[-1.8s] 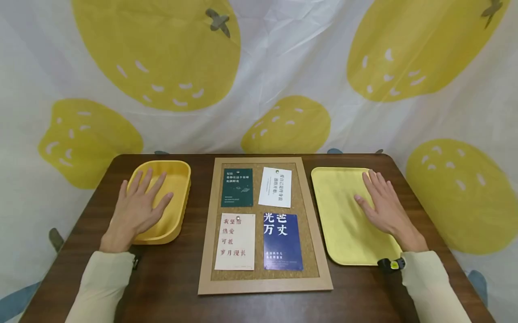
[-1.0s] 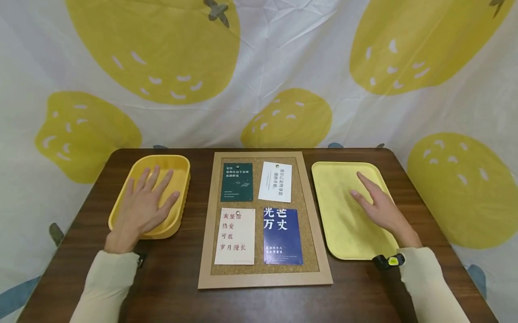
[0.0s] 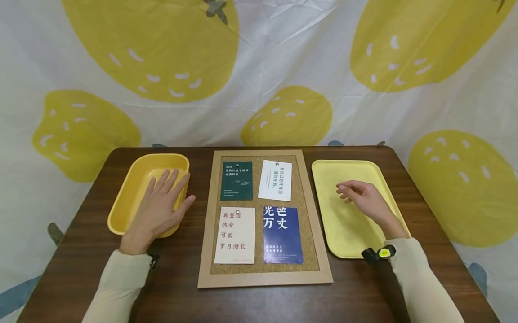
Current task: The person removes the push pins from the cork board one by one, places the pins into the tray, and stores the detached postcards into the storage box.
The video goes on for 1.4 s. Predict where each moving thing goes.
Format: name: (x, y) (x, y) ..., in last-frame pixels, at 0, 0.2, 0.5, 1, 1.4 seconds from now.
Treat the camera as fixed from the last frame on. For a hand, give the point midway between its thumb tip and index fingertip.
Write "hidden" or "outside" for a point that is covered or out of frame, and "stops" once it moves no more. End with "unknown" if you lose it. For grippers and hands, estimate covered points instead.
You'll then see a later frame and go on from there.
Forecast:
left hand: (198, 184) (203, 184) (212, 184) (229, 186) (247, 190)
right hand: (337, 185) (332, 185) (325, 183) (315, 178) (305, 175)

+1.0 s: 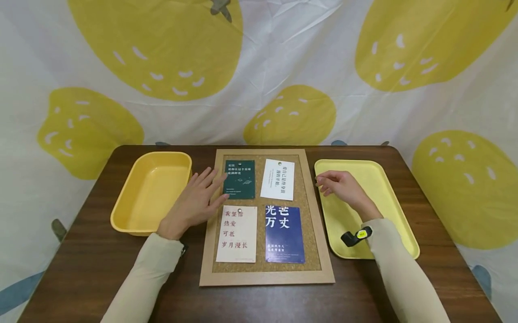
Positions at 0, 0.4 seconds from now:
left hand: (231, 184) (249, 189)
right hand: (318, 178) (308, 174)

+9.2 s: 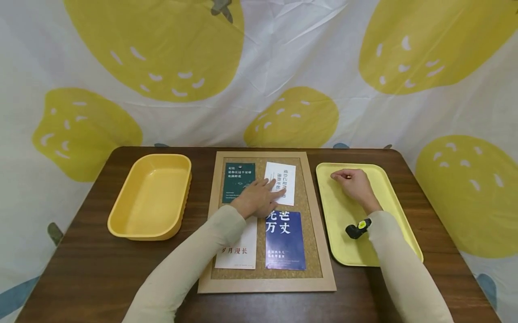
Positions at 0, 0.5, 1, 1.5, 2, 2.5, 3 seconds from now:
right hand: (330, 174) (336, 181) (337, 180) (338, 178) (333, 173) (322, 169) (303, 168)

